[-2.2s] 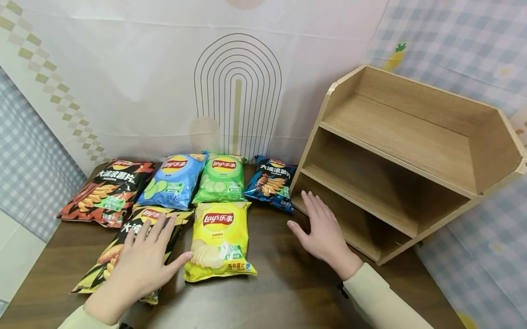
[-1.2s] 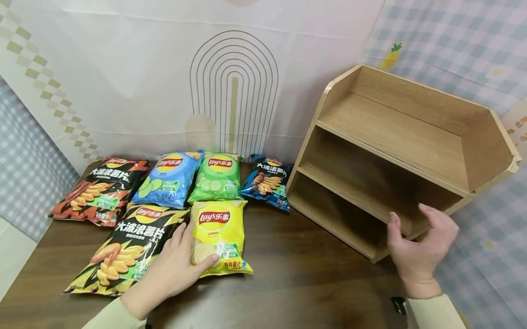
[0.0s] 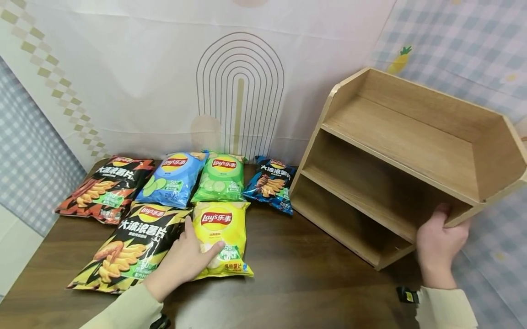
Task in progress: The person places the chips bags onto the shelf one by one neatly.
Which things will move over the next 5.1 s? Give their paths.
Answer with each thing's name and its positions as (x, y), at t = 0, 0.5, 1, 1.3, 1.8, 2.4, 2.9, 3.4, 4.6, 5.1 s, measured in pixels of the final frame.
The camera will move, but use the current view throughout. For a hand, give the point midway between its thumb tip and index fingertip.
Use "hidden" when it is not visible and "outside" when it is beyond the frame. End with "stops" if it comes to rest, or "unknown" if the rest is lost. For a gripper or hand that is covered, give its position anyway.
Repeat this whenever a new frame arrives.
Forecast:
yellow Lay's chips bag: (221, 239) (221, 241) (225, 239) (226, 241) (227, 241) (251, 251) (287, 250) (302, 244) (335, 232) (333, 231)
left hand: (206, 229) (215, 238) (220, 243) (219, 244) (220, 243) (242, 250) (276, 246) (290, 242) (320, 231) (316, 236)

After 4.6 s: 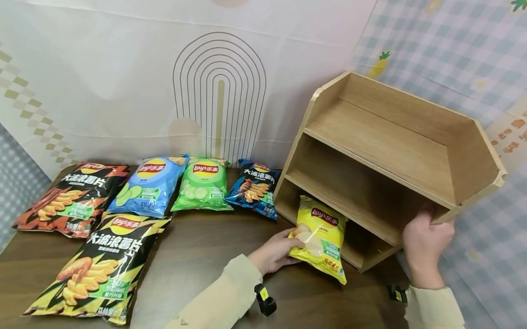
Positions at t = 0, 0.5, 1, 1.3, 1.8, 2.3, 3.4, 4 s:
yellow Lay's chips bag: (319, 238) (317, 237) (316, 234) (324, 232) (339, 241) stops
left hand: (304, 236) (301, 241) (300, 238) (307, 235) (325, 242) (323, 245) (273, 210) (253, 189)

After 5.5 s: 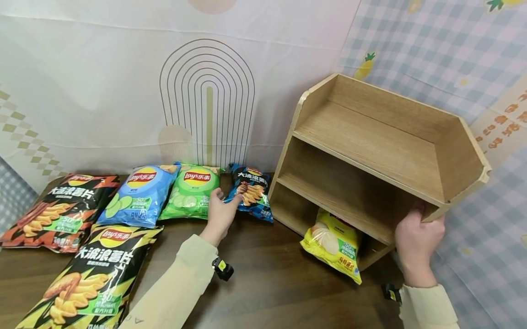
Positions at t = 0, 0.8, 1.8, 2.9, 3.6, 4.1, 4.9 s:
dark blue wavy chips bag: (250, 192) (250, 192) (240, 199) (226, 234) (260, 245) (271, 244) (285, 223)
left hand: (233, 190) (246, 194) (232, 204) (218, 239) (246, 247) (259, 243) (276, 220)

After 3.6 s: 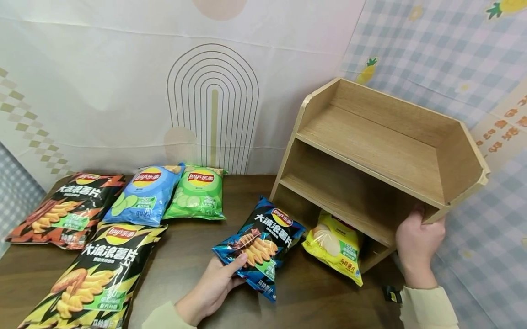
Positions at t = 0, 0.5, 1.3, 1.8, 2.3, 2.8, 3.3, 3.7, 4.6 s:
dark blue wavy chips bag: (262, 245) (273, 244) (287, 223) (290, 219) (290, 225) (292, 225) (293, 220) (296, 214) (295, 214)
left hand: (248, 247) (261, 243) (278, 221) (279, 212) (281, 227) (283, 235) (287, 226) (293, 215) (282, 228)

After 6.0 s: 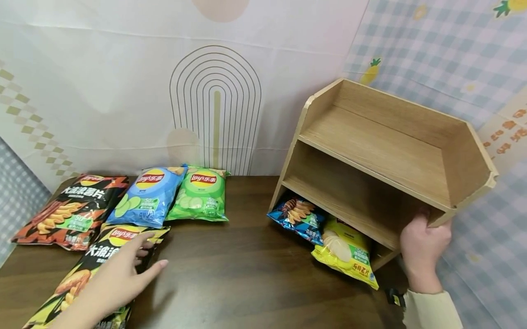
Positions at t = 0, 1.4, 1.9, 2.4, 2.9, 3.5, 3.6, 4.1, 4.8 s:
black and yellow wavy chips bag: (97, 280) (138, 283) (169, 282) (190, 277) (202, 273) stops
left hand: (166, 245) (134, 258) (166, 258) (189, 254) (200, 250) (182, 255) (184, 256) (187, 260) (189, 261)

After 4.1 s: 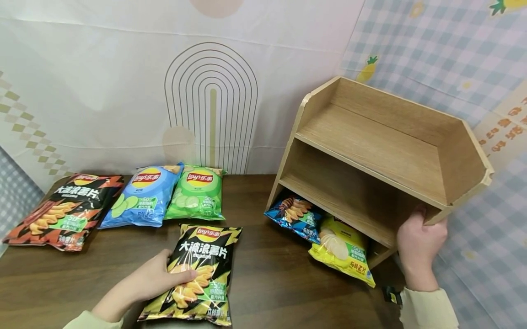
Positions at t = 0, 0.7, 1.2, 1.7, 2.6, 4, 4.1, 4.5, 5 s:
black and yellow wavy chips bag: (197, 273) (197, 273) (202, 274) (208, 271) (269, 260) (317, 209) (317, 209) (314, 207) (310, 202)
left hand: (184, 259) (185, 261) (192, 261) (198, 257) (257, 244) (303, 201) (301, 202) (295, 202) (287, 204)

